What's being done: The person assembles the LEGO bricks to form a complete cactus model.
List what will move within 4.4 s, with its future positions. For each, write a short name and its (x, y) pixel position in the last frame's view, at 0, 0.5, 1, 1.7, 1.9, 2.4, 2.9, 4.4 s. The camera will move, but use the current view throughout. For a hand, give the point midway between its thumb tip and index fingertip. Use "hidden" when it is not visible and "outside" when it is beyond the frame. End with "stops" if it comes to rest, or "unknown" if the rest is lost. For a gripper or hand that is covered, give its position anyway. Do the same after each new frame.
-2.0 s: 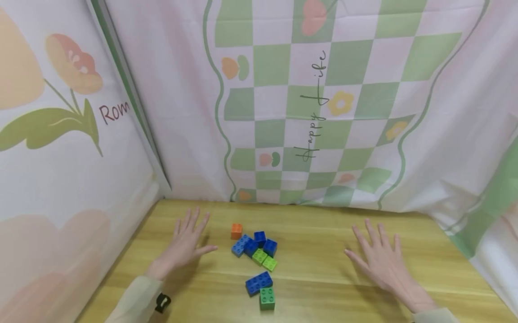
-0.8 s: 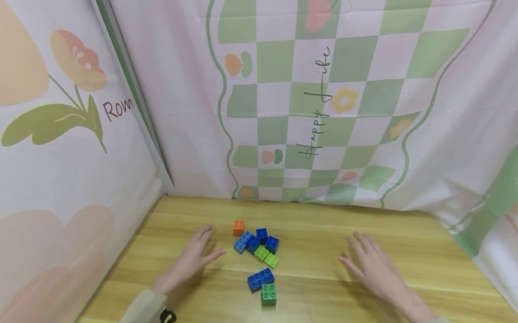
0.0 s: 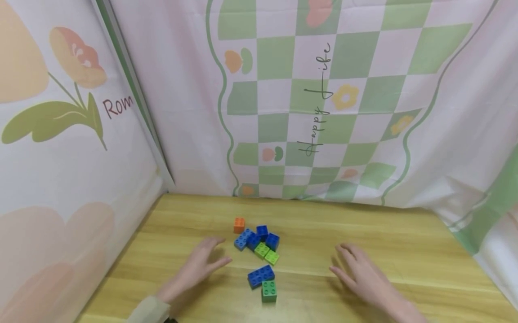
left hand: (239, 248) (245, 256) (249, 265) (259, 278) (262, 281) (268, 285) (274, 286) (276, 291)
right hand: (344, 256) (339, 262) (333, 265) (323, 268) (321, 268) (313, 270) (303, 269) (283, 269)

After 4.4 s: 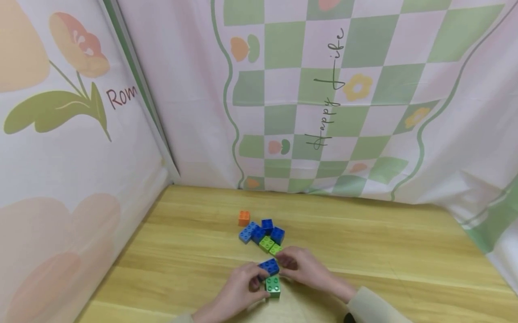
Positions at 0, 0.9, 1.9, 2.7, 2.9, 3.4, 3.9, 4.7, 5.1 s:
long dark blue LEGO brick: (268, 267) (270, 269) (277, 269) (285, 261) (286, 259) (287, 259) (285, 264) (282, 266) (281, 267)
left hand: (281, 286) (281, 287) (280, 287) (281, 281) (282, 280) (282, 277) (283, 275) stops
right hand: (287, 264) (289, 268) (292, 268) (301, 261) (303, 260) (304, 261) (301, 265) (298, 267) (296, 267)

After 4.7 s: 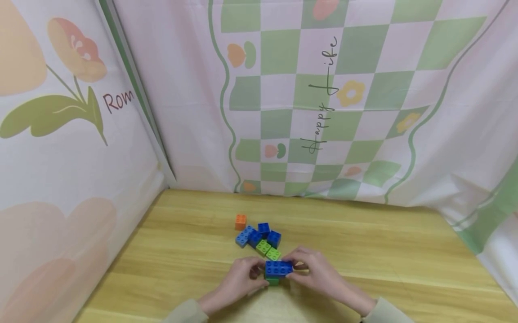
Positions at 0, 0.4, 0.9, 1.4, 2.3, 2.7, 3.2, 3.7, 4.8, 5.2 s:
right hand: (295, 270) (293, 270) (293, 270) (287, 269) stops

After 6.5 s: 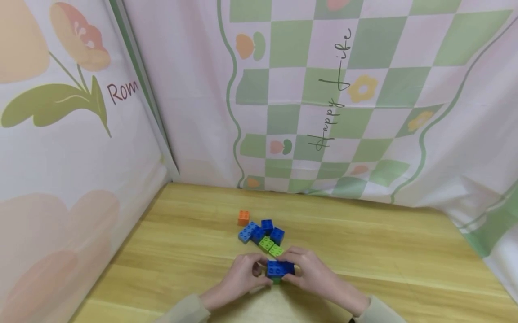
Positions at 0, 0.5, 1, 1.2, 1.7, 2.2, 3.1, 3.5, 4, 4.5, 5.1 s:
right hand: (289, 268) (286, 269) (293, 250) (291, 249) (285, 247) (285, 247) (278, 251) (278, 250) (278, 250) (279, 249) (283, 246)

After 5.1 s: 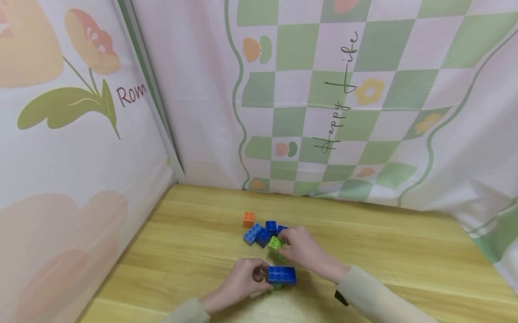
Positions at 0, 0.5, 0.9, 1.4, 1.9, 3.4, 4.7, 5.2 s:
lime green square LEGO brick: (275, 243) (277, 249) (277, 258) (277, 266) (277, 268) stops
right hand: (288, 248) (291, 251) (290, 260) (290, 268) (289, 269) (286, 271) (287, 269) (295, 275)

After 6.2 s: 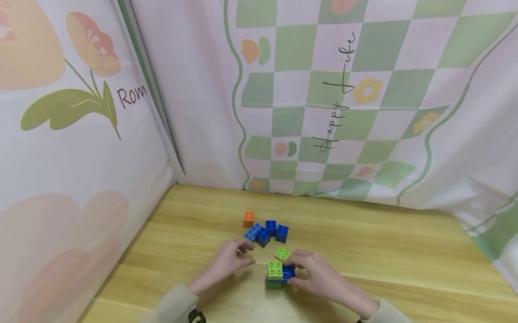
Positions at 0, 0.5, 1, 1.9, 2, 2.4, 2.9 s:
long light blue LEGO brick: (253, 233) (253, 233) (253, 233) (251, 232) (250, 232) (246, 233) (240, 236)
left hand: (266, 255) (260, 238) (263, 238) (261, 236) (259, 236) (254, 237) (249, 238)

